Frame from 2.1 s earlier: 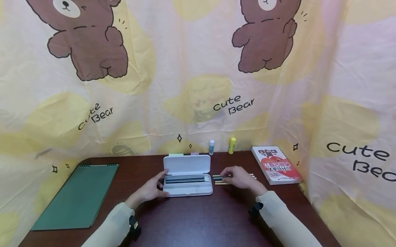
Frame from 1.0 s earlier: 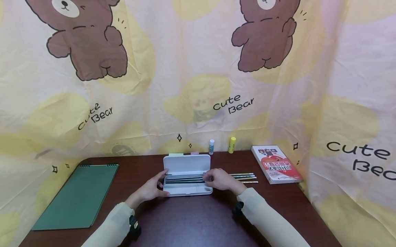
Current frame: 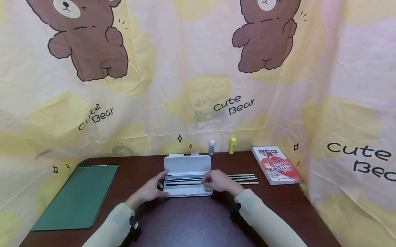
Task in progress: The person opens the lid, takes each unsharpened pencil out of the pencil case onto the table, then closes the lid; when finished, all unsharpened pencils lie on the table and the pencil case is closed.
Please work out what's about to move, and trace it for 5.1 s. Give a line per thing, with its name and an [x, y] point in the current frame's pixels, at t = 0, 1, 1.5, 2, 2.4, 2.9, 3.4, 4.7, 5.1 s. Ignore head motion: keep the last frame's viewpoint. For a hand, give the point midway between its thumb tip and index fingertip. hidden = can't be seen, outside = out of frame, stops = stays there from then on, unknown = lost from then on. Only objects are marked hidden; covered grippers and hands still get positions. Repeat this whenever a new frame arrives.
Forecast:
dark green pencil: [187, 184] [195, 182] [211, 180] [225, 181] [233, 181] [235, 184] stops
right hand: [206, 185] [216, 182] [231, 180] [246, 181] [252, 183] [253, 185] [251, 183] [218, 179] [211, 180]

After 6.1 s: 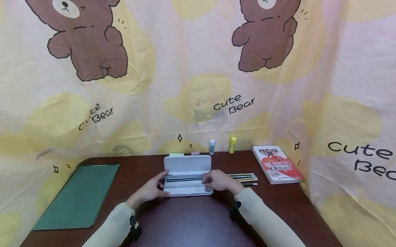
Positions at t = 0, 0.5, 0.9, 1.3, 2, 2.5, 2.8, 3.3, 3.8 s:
dark blue pencil: [187, 180] [187, 180] [187, 183] [188, 183] [204, 179] [221, 181] [231, 182] [236, 186] [237, 187]
right hand: [207, 186] [207, 185] [207, 185] [208, 184] [223, 180] [240, 181] [250, 182] [255, 186] [255, 185]

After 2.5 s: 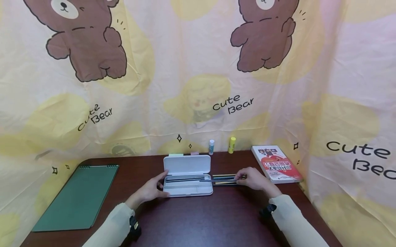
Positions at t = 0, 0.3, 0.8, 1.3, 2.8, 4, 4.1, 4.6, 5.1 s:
dark blue pencil: [220, 181] [230, 182] [236, 186] stops
right hand: [240, 181] [249, 182] [255, 186] [254, 185] [217, 178] [206, 186] stops

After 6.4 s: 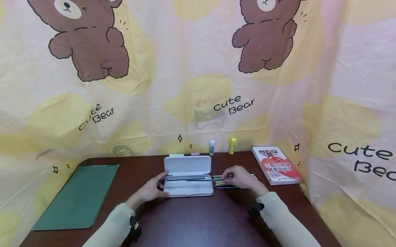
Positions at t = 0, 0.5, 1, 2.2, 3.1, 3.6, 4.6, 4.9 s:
dark green pencil: [206, 180] [223, 182] [235, 188] stops
right hand: [226, 181] [243, 183] [254, 188] [251, 184] [228, 179] [216, 179] [207, 186] [207, 187]

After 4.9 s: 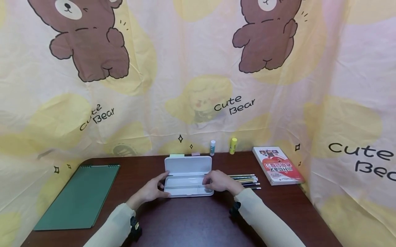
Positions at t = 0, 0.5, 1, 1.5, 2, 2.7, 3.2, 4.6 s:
dark pencil: [187, 185] [187, 185] [188, 184] [191, 184] [205, 181] [229, 184] [237, 191] [239, 191]
right hand: [207, 187] [207, 187] [208, 185] [211, 183] [225, 181] [249, 186] [256, 190] [234, 175]

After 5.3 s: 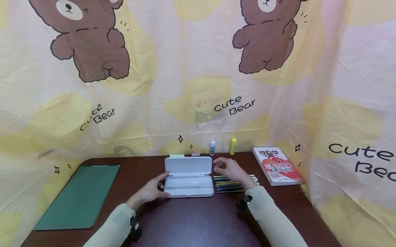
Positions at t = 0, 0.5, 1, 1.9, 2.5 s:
right hand: [217, 167] [214, 164] [215, 165] [214, 180] [212, 184]

